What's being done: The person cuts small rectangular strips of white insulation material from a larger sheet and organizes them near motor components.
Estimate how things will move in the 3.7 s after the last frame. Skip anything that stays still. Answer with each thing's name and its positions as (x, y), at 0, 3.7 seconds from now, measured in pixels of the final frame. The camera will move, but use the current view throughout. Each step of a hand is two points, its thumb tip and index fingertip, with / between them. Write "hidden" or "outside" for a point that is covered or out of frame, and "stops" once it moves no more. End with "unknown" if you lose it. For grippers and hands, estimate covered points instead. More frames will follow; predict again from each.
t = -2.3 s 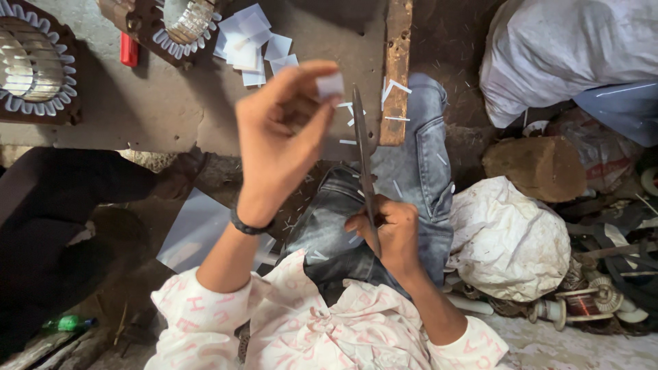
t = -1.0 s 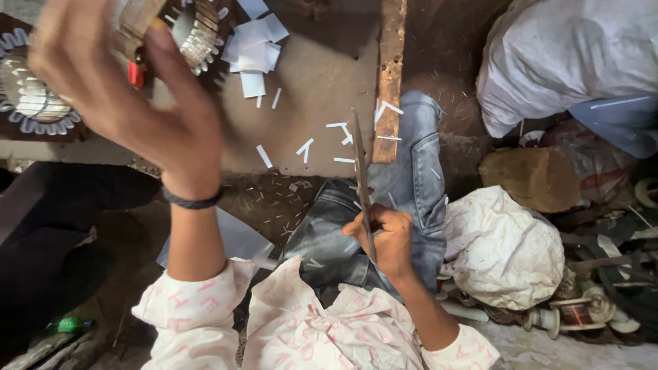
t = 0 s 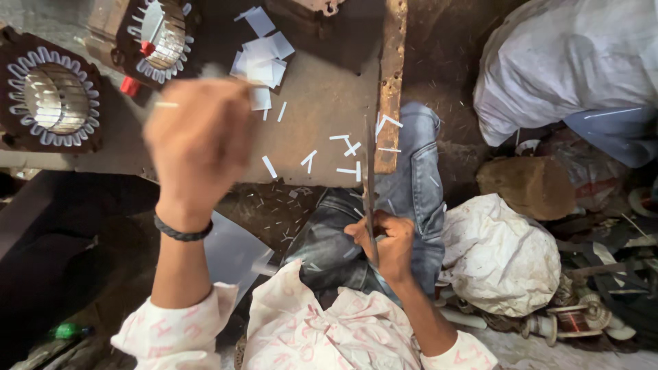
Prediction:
right hand: (349, 225)/(354, 230) (351, 210)/(362, 223)

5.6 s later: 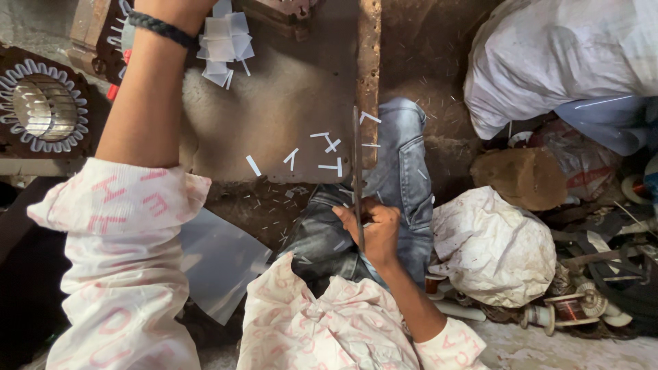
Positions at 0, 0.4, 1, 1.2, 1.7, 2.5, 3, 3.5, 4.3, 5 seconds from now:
large metal scissors: (358, 185) (357, 185) (359, 188) (360, 188) (361, 188) (359, 185) (360, 186) (362, 185) (333, 186) (340, 184)
bunch of white insulation pieces: hidden hidden (270, 60) (277, 70) (267, 81) (252, 76) stops
small white insulation piece: hidden hidden hidden hidden hidden (265, 42) (263, 51) (269, 66) (279, 93) (308, 108)
right hand: (337, 207)/(349, 218) (334, 209)/(348, 221) (335, 213)/(348, 223) (336, 215)/(349, 226) (337, 215)/(348, 225) (337, 215)/(350, 228) (337, 215)/(349, 227) (339, 215)/(349, 226) (333, 253)/(336, 240) (331, 250)/(342, 239)

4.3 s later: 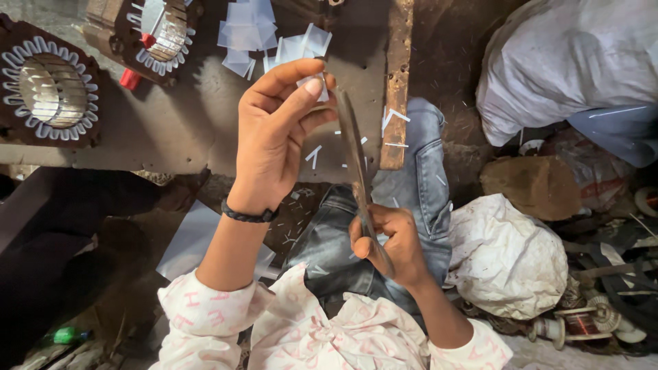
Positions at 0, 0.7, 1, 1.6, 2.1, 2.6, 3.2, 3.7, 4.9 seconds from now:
large metal scissors: (360, 185) (366, 183) (367, 183) (375, 184) (374, 186) (380, 185) (377, 196) (379, 191) (379, 188)
small white insulation piece: (317, 87) (344, 104) (343, 98) (343, 89) (356, 101) (339, 98) (362, 102) (367, 116) (325, 73)
left hand: (314, 87)/(317, 67) (344, 106)/(348, 82) (342, 98)/(347, 80) (336, 89)/(345, 65) (357, 104)/(360, 78) (345, 97)/(346, 78) (366, 115)/(362, 87) (373, 125)/(371, 98) (326, 86)/(318, 71)
right hand: (359, 253)/(358, 241) (357, 250)/(364, 239) (353, 238)/(366, 240) (365, 252)/(369, 240) (365, 253)/(368, 242) (364, 244)/(374, 245) (354, 242)/(372, 236) (354, 236)/(374, 231) (362, 229)/(371, 237)

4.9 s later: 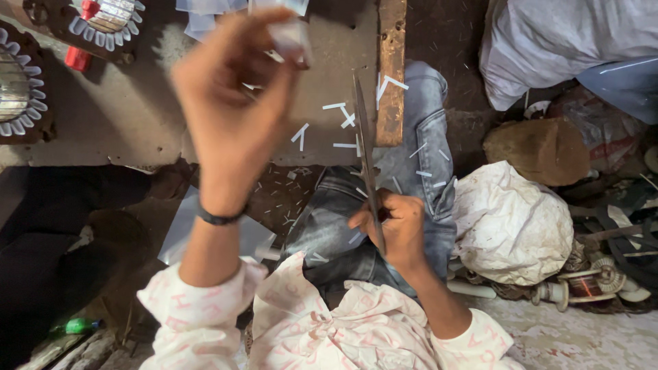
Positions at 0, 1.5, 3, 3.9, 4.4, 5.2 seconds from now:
large metal scissors: (368, 168) (368, 164) (362, 175) (373, 171) (358, 179) (363, 166)
small white insulation piece: hidden hidden (332, 81) (324, 77) (316, 74) (337, 87)
left hand: (295, 55)/(282, 37) (245, 28)/outside (333, 86)/(335, 46) (319, 75)/(323, 49) (314, 76)/(318, 44) (341, 86)/(342, 65)
right hand: (351, 213)/(362, 220) (347, 212)/(364, 214) (356, 250)/(362, 235) (362, 240)/(369, 228) (353, 254)/(362, 236) (346, 225)/(360, 227)

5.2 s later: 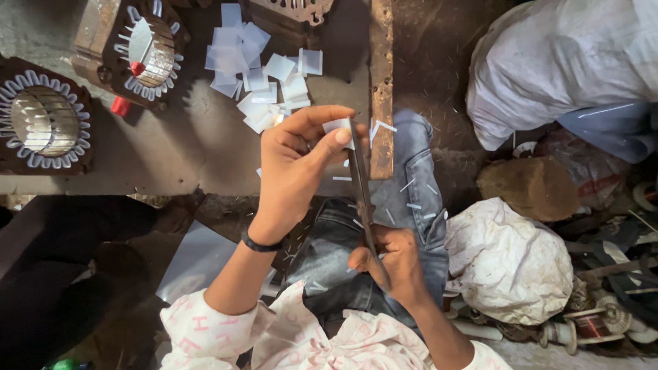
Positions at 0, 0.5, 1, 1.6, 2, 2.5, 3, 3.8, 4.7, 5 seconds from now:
small white insulation piece: (339, 134) (331, 117) (342, 132) (341, 133) (337, 133) (260, 44) hidden hidden hidden hidden
small white insulation piece: (311, 62) (311, 62) (311, 62) (311, 62) (311, 62) (311, 62) (319, 69) (319, 151) (334, 134) (335, 138)
left hand: (343, 133)/(344, 116) (337, 125)/(334, 98) (348, 139)/(344, 113) (349, 138)/(345, 115) (346, 140)/(343, 117) (266, 54)/(264, 30) (351, 103)/(327, 67) (319, 153)/(326, 131) (335, 133)/(337, 109) (340, 137)/(342, 115)
right hand: (348, 254)/(361, 257) (349, 257)/(364, 248) (339, 248)/(363, 240) (344, 243)/(362, 243) (345, 243)/(363, 245) (364, 236)/(361, 243) (358, 233)/(363, 241) (354, 243)/(367, 246) (353, 272)/(361, 260) (347, 264)/(359, 257)

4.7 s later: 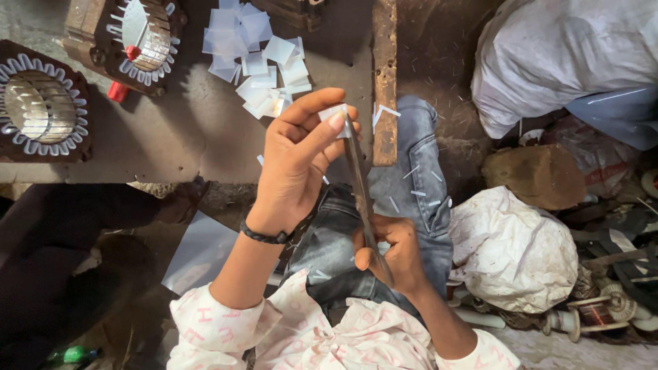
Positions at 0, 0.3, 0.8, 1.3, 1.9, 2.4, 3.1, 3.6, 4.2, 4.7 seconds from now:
large metal scissors: (360, 195) (362, 194) (372, 189) (362, 198) (365, 199) (371, 191) stops
small white insulation piece: (335, 120) (336, 125) (323, 111) (323, 112) (344, 129) (334, 113) (349, 123) (352, 127) (331, 115) (244, 45)
left hand: (336, 120)/(338, 94) (342, 124)/(344, 100) (322, 110)/(321, 94) (324, 112)/(327, 90) (348, 131)/(350, 108) (336, 118)/(328, 91) (354, 130)/(350, 104) (359, 134)/(355, 110) (338, 121)/(330, 94) (245, 41)/(237, 21)
right hand: (354, 263)/(363, 250) (348, 255)/(362, 247) (360, 252)/(369, 243) (356, 263)/(365, 251) (357, 261)/(364, 250) (358, 249)/(367, 242) (346, 244)/(363, 236) (351, 239)/(364, 240) (357, 236)/(366, 242) (358, 231)/(365, 239)

